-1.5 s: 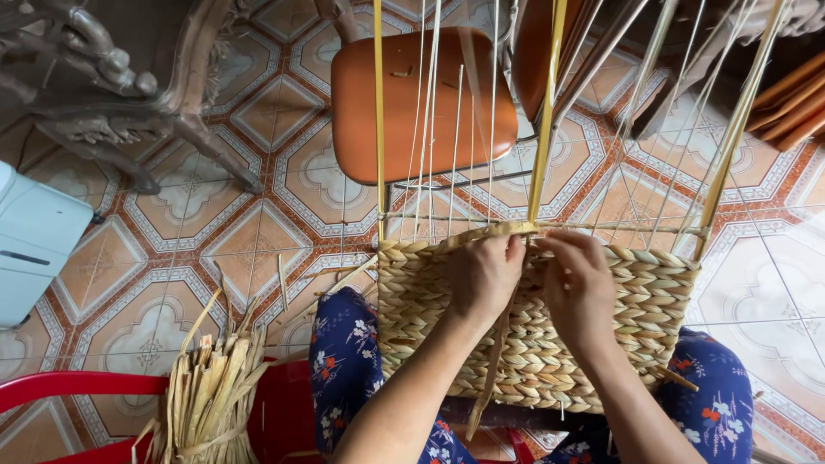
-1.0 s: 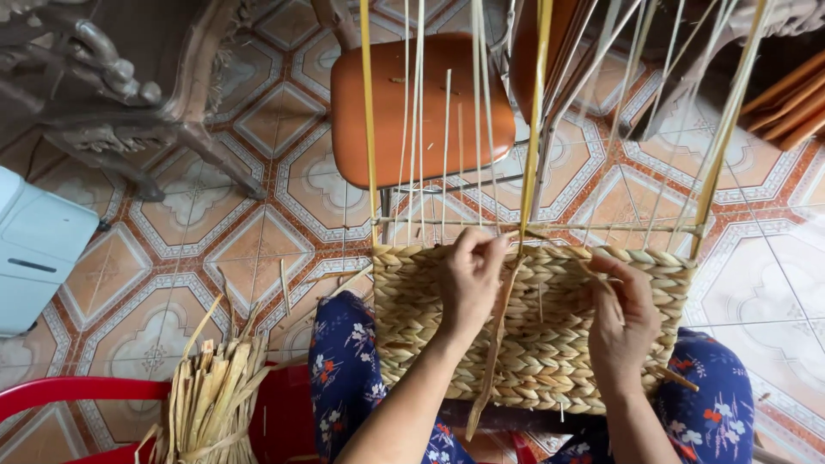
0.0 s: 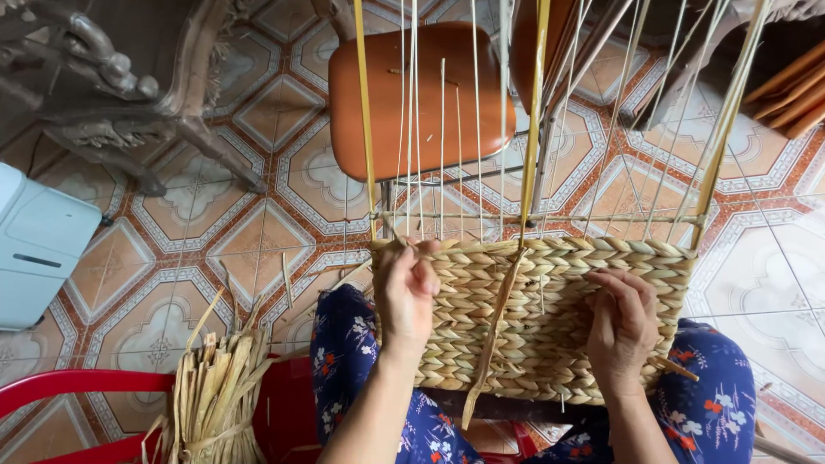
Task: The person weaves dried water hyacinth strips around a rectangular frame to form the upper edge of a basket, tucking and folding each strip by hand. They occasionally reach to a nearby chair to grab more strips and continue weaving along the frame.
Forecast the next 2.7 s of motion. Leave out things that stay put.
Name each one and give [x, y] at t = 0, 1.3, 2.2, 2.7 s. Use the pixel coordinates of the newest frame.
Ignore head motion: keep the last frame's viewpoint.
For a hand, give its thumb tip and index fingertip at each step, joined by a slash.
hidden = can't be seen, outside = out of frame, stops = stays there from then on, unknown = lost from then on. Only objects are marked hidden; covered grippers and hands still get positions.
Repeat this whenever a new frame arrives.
woven basket panel on frame: [531, 313] [518, 304] stops
dried water hyacinth strip: [458, 245] [499, 227] [405, 255] [377, 282]
dried water hyacinth strip: [491, 338] [474, 131] [468, 250] [434, 173]
left hand: [401, 248]/[413, 244] [496, 221]/[509, 200] [452, 254]/[458, 239] [468, 236]/[465, 222]
right hand: [608, 288]/[595, 277] [513, 238]/[514, 227] [519, 232]/[517, 224] [492, 238]/[496, 227]

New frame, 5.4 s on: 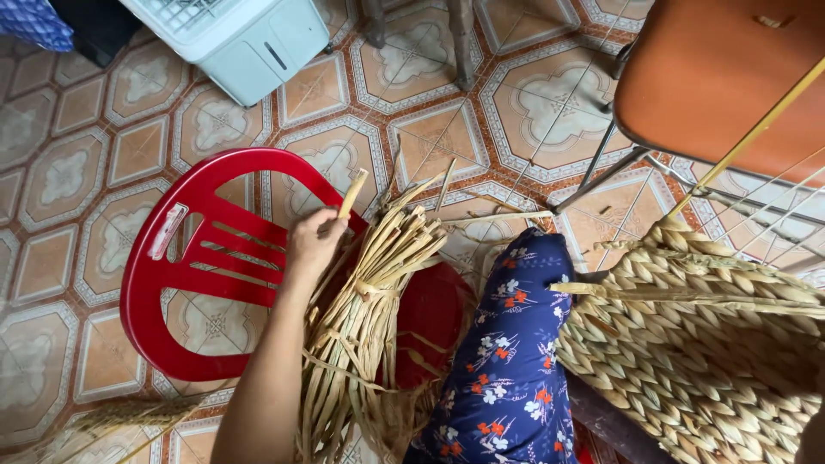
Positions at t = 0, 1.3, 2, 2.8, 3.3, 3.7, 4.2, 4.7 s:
woven basket panel on frame: [709, 342] outside outside outside outside outside outside outside
dried water hyacinth strip: [340, 217] [594, 270] [577, 275] [800, 264] [636, 360] [575, 357] [667, 308] [636, 211]
left hand: [346, 218]/[336, 216] outside [795, 294]/[807, 290] outside outside [796, 315]/outside [758, 270]/[750, 270] [731, 273]/[738, 266]
right hand: [808, 340]/[810, 320] outside outside [808, 288]/[819, 276] outside/[824, 283] [822, 282]/[821, 276] [800, 290]/[815, 259] [803, 275]/[807, 264]

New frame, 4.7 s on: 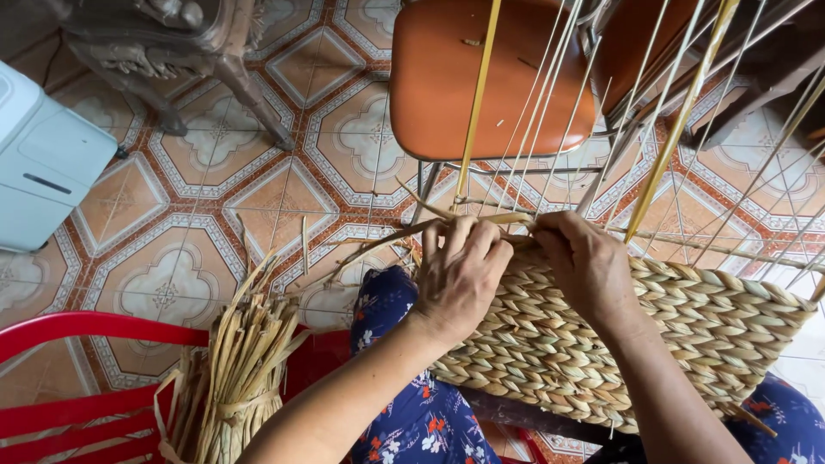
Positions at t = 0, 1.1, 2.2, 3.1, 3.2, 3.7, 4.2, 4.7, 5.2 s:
dried water hyacinth strip: [412, 231] [511, 291] [497, 171] [433, 198] [479, 260] [417, 226] [393, 209] [334, 162] [460, 265]
left hand: [498, 254]/[498, 247] [501, 242]/[495, 203] [516, 249]/[500, 240] [490, 249]/[493, 225] [471, 233]/[464, 225] [456, 253]/[478, 222] [491, 239]/[479, 228] [457, 188]/[477, 199] [451, 237]/[441, 232]
right hand: [541, 236]/[541, 226] [535, 234]/[527, 228] [520, 235]/[524, 223] [512, 235]/[514, 239] [511, 236]/[513, 227] [547, 218]/[541, 217] [497, 234]/[502, 218] [511, 224]/[511, 220] [492, 231]/[494, 218]

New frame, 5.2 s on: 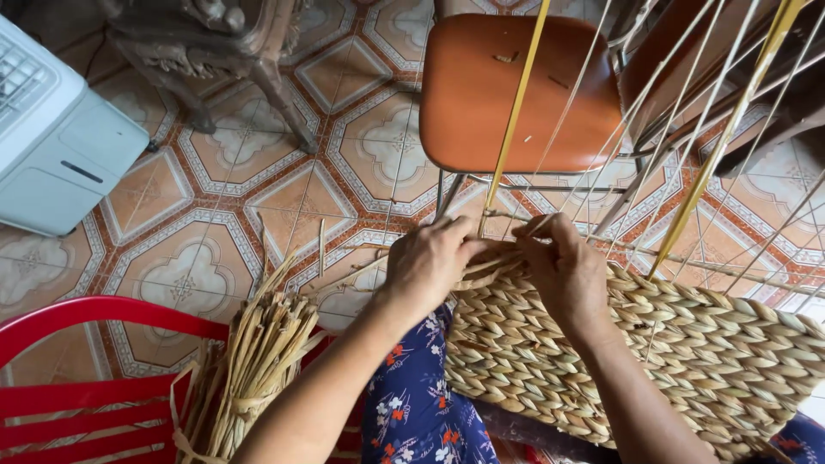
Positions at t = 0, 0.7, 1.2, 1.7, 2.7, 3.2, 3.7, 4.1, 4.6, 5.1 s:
woven basket panel on frame: [638, 348] [631, 352] [631, 349] [630, 353] hidden hidden [557, 294] [551, 311] [558, 345] [624, 348]
tied bundle of dried hyacinth strips: [258, 380] [258, 380] [258, 380] [258, 380] [258, 380] [206, 438] [168, 458] [195, 364] stops
dried water hyacinth strip: [487, 273] [485, 262] [444, 292] [459, 291] [433, 291] stops
dried water hyacinth strip: hidden hidden hidden hidden hidden hidden hidden [227, 332] [286, 317] [378, 289]
left hand: [478, 246]/[467, 240] [497, 246]/[495, 231] [506, 225]/[509, 225] [483, 241]/[462, 241] [188, 356]/[188, 348] [266, 354]/[260, 345] [235, 341]/[234, 335] [223, 348]/[228, 347] [286, 319]/[291, 288] [483, 259]/[490, 250]
right hand: [522, 241]/[524, 228] [502, 254]/[507, 236] [523, 235]/[526, 230] [507, 247]/[508, 235] unknown

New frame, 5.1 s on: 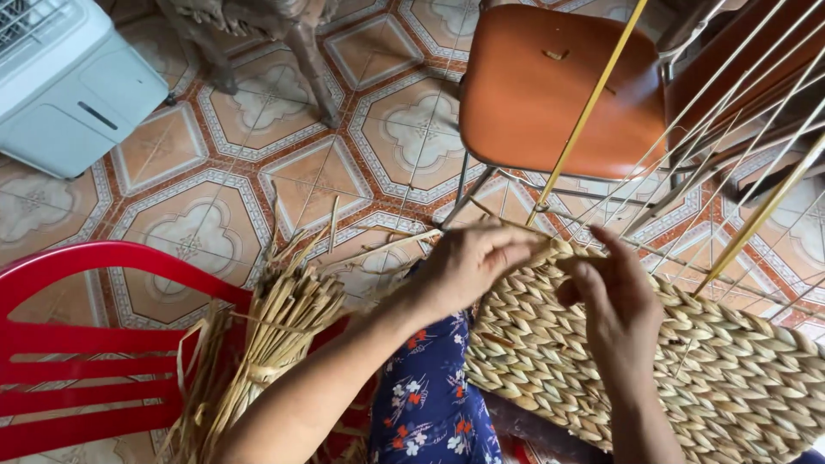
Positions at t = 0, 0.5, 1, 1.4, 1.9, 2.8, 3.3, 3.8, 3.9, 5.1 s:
woven basket panel on frame: [670, 361] [662, 345] [666, 346] [665, 341] stops
dried water hyacinth strip: [470, 285] [470, 285] [471, 237] [472, 199] [473, 152] [542, 131] [574, 225] [522, 204] [483, 214] [408, 153]
dried water hyacinth strip: [425, 277] [532, 230] [422, 209] [371, 228] [393, 228] [480, 271] [482, 273] [482, 273] [482, 273] [403, 235]
left hand: [529, 258]/[536, 250] [540, 243]/[547, 228] [535, 246]/[539, 224] [511, 236]/[519, 232] [519, 241]/[509, 223] [515, 222]/[530, 221] [504, 211]/[520, 213] [479, 197]/[484, 199] [449, 185]/[459, 187] [503, 220]/[507, 218]
right hand: [576, 270]/[588, 236] [567, 264]/[569, 263] [565, 229]/[567, 231] [568, 227]/[565, 214] [536, 224]/[543, 218] [529, 249]/[528, 230] [596, 281]/[586, 273] [563, 287]/[550, 282] [558, 277]/[545, 267] [500, 192]/[503, 184]

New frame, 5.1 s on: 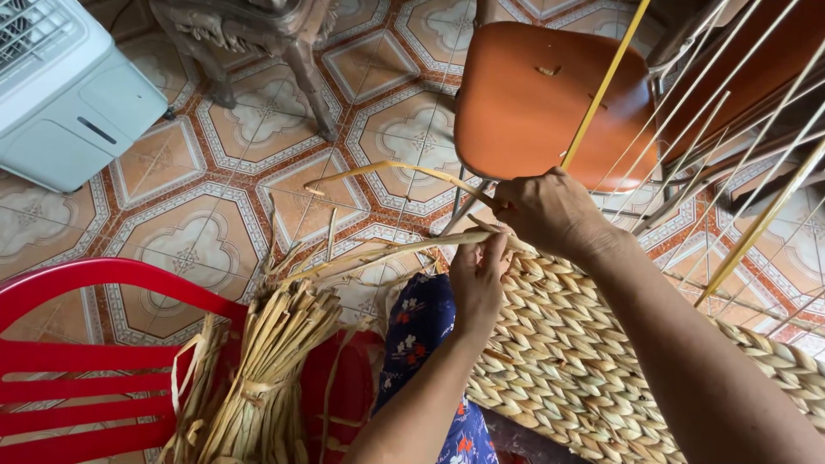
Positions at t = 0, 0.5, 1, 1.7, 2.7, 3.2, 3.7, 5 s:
woven basket panel on frame: [657, 367] [662, 368] [657, 366] [653, 358] [646, 357] [642, 369] [683, 391] [670, 384]
dried water hyacinth strip: [406, 168] [514, 256] [552, 239] [548, 238] [547, 265] [546, 282] [535, 364] [605, 274]
dried water hyacinth strip: [400, 250] [403, 216] [428, 189] [451, 180] [431, 179] [419, 186] [590, 343] [544, 332]
left hand: [500, 236]/[505, 234] [524, 236]/[526, 234] [531, 240]/[535, 239] [521, 242]/[527, 210] [523, 232]/[520, 224] [521, 228]/[513, 222] [531, 241]/[542, 234] [560, 238]/[564, 239]
right hand: [498, 208]/[501, 200] [533, 222]/[532, 208] [565, 239]/[550, 224] [563, 248]/[545, 224] [522, 250]/[541, 234] [623, 342]/[629, 328] [636, 325]/[623, 304] [613, 284]/[625, 281]

